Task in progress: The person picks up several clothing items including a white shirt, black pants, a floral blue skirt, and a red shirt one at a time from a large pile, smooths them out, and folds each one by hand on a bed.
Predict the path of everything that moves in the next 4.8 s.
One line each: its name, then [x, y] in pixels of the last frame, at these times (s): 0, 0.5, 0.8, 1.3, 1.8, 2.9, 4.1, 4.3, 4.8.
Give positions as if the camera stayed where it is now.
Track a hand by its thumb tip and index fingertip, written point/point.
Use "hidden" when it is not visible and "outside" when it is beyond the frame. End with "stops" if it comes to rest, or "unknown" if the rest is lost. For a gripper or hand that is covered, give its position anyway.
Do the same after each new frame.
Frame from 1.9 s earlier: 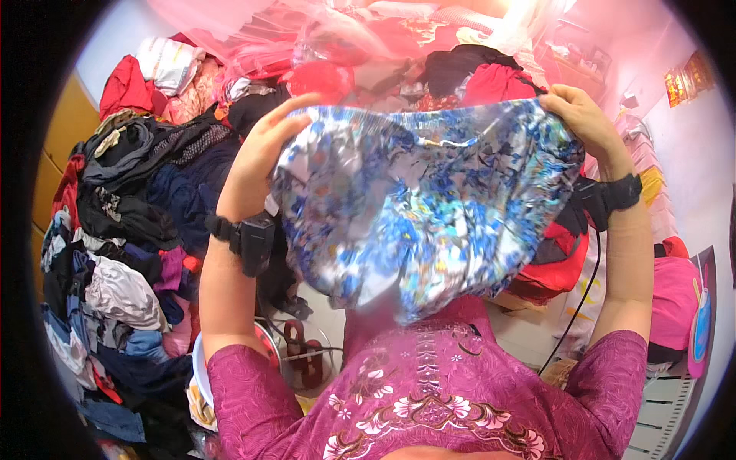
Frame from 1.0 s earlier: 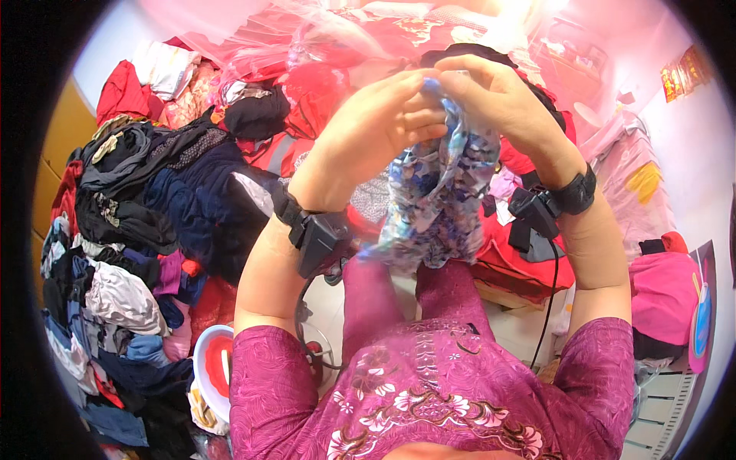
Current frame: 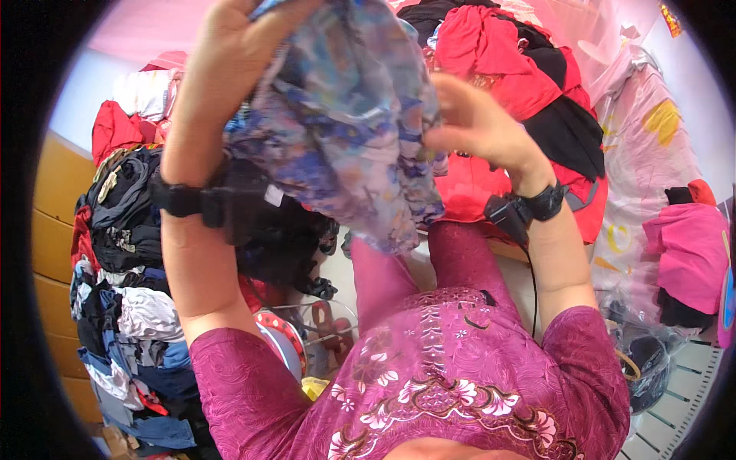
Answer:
blue floral garment: [345, 121] [299, 123] [327, 146] [477, 161] [460, 196] [477, 194] [494, 198] [513, 196] [534, 209]
left hand: outside [215, 11]/outside [175, 74]/[187, 58] [380, 141]/[382, 122] [373, 163]/[375, 161] [416, 174]/[405, 150] [449, 188]/[450, 187] [477, 191]/[478, 178] [524, 200]/[518, 199]
right hand: [429, 143]/[410, 90] [388, 206]/[387, 165] [470, 176]/[462, 163] [559, 100]/[559, 95] [539, 239]/[538, 231] [548, 219]/[559, 208] [498, 197]/[510, 181] [490, 206]/[507, 185] [551, 219]/[560, 215]

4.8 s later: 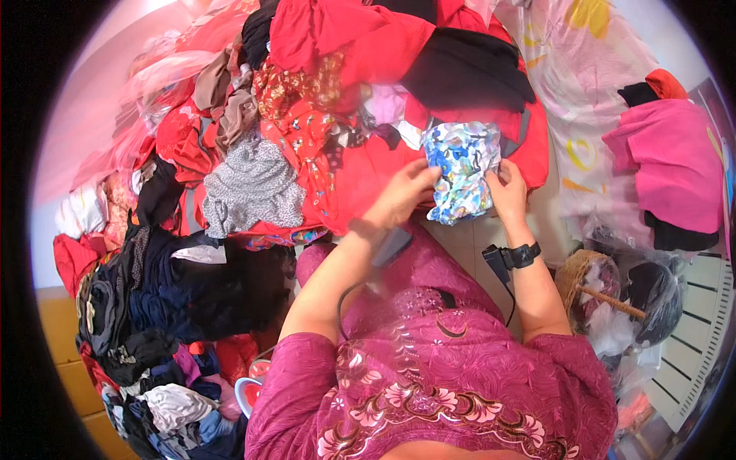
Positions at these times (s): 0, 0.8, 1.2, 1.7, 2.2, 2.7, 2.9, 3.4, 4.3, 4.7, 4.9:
blue floral garment: [461, 170] [329, 226] [282, 267] outside [343, 428] hidden hidden hidden hidden hidden hidden
red buttoned shirt: [351, 38] [351, 38] [351, 38] [351, 38] [351, 38] [351, 38] [351, 38] [351, 38] [272, 31] [333, 80] [356, 87]
left hand: [439, 170]/[438, 166] [287, 253]/[307, 217] [273, 290]/[277, 253] outside [346, 436]/[345, 434] [355, 427]/[348, 422] [349, 455]/[348, 449] [303, 280]/[305, 273] [319, 185]/[324, 181] [334, 204]/[336, 158] [332, 228]/[324, 180]
right hand: [487, 173]/[499, 162] [353, 207]/[338, 193] [287, 255]/[277, 268] [294, 290]/[300, 292] [306, 309]/[313, 309] [324, 296]/[332, 294] [319, 280]/[327, 279] [461, 93]/[462, 98] [289, 80]/[304, 77] [349, 258]/[365, 248] [380, 242]/[382, 238]

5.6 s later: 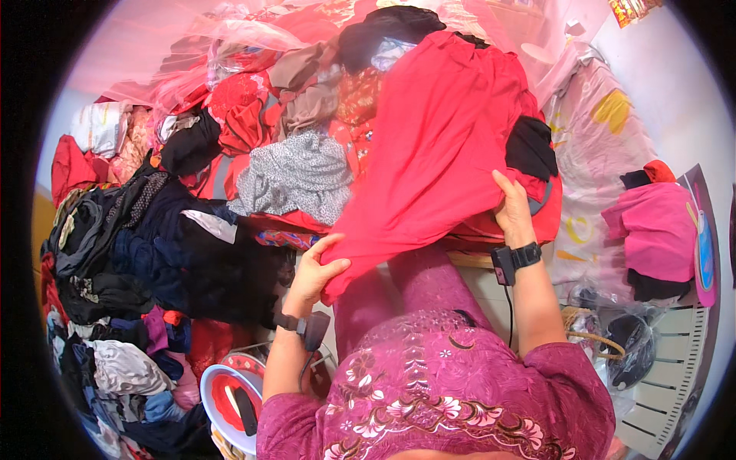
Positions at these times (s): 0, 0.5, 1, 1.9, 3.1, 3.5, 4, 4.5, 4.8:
red buttoned shirt: [435, 155] [440, 170] [317, 187] [388, 226] [419, 240] [418, 240] [402, 176] [348, 173] [304, 171]
left hand: [349, 261]/[341, 231] [295, 253]/[300, 249] [129, 222]/[117, 218] [357, 272]/[342, 254] [346, 227]/[349, 221] [338, 221]/[341, 214] [283, 159]/[294, 150] [177, 127]/[181, 106] unknown
right hand: [496, 174]/[496, 169] [580, 188]/[580, 185] [634, 83]/[619, 76] [344, 163]/[349, 133] [461, 147]/[464, 128] [433, 193]/[425, 182] [485, 37]/[480, 28] [564, 109]/[550, 85] [667, 86]/[631, 34]

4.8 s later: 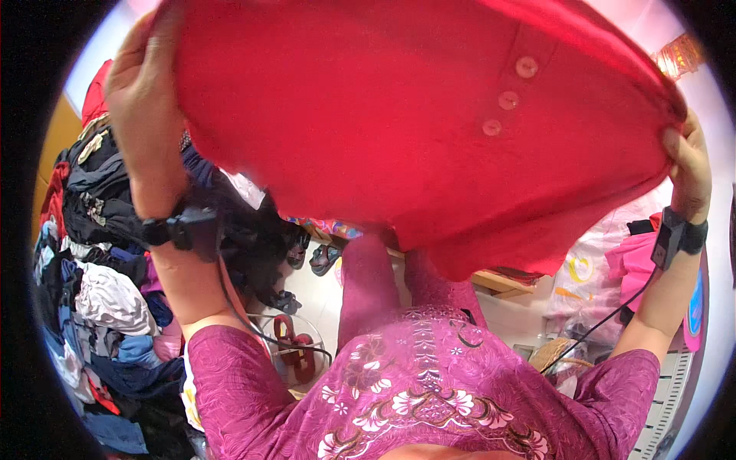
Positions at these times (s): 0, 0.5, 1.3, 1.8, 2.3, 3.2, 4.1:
red buttoned shirt: [420, 127] [420, 213] [409, 243] [409, 241] [414, 237] [408, 224] [421, 205]
left hand: [160, 23]/[168, 6] [319, 116]/[318, 114] [321, 274]/[329, 283] [311, 278]/[317, 278] [308, 251]/[316, 246] [222, 179]/[236, 173] [294, 231]/[295, 225]
right hand: [667, 132]/[648, 92] [518, 126]/[515, 120] [488, 276]/[491, 277] [506, 253]/[499, 248] [514, 249]/[506, 244] [604, 174]/[599, 168] [539, 259]/[535, 261]

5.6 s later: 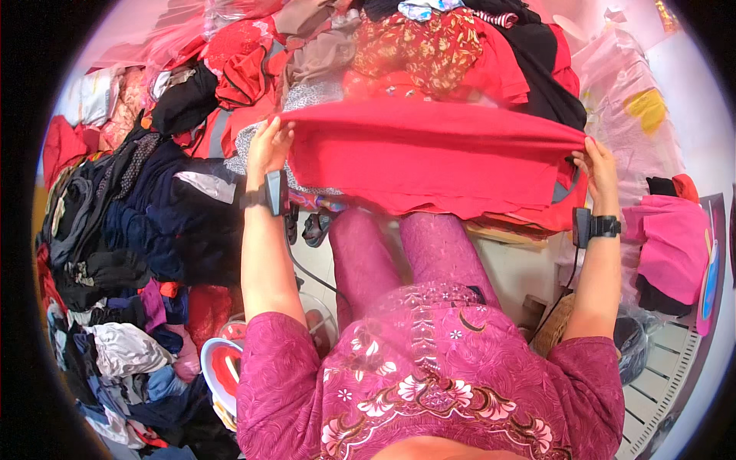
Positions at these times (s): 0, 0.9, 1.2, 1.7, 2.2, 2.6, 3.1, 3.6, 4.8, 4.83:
red buttoned shirt: [428, 155] [424, 176] [414, 177] [428, 179] [476, 182] [464, 178] [473, 180] [469, 182] [491, 186] [491, 186]
left hand: [275, 120]/[276, 119] [304, 178]/[296, 181] [314, 161]/[283, 140] [313, 167]/[303, 163] [411, 147]/[418, 150] [384, 186]/[378, 172] [397, 178]/[384, 165] [382, 179]/[384, 174] [403, 176]/[398, 168] [407, 175]/[403, 166]
right hand: [589, 143]/[584, 142] [494, 186]/[502, 167] [474, 192]/[481, 171] [470, 192]/[480, 170] [481, 189]/[488, 173] [472, 187]/[475, 158] [454, 200]/[456, 181] [433, 204]/[432, 178] [542, 178]/[552, 163] [546, 181]/[557, 167]

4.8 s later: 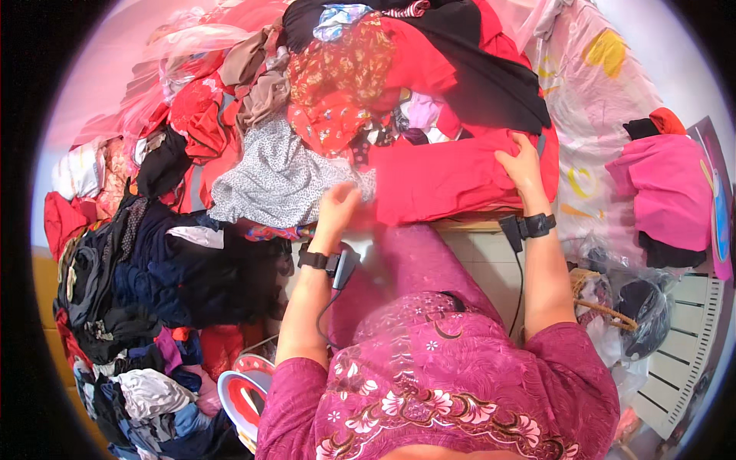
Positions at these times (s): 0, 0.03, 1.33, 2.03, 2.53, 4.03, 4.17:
red buttoned shirt: [446, 179] [447, 179] [481, 174] [422, 192] [303, 243] [347, 427] hidden
left hand: [357, 193]/[354, 186] [361, 191]/[358, 183] [427, 189]/[425, 178] [395, 201]/[412, 163] [280, 278]/[277, 232] [346, 429]/[336, 422] [369, 451]/[362, 442]
right hand: [497, 155]/[507, 137] [504, 157]/[514, 140] [512, 176]/[530, 167] [446, 186]/[427, 170] [304, 271]/[289, 257] [330, 302]/[329, 299] [328, 298]/[327, 295]

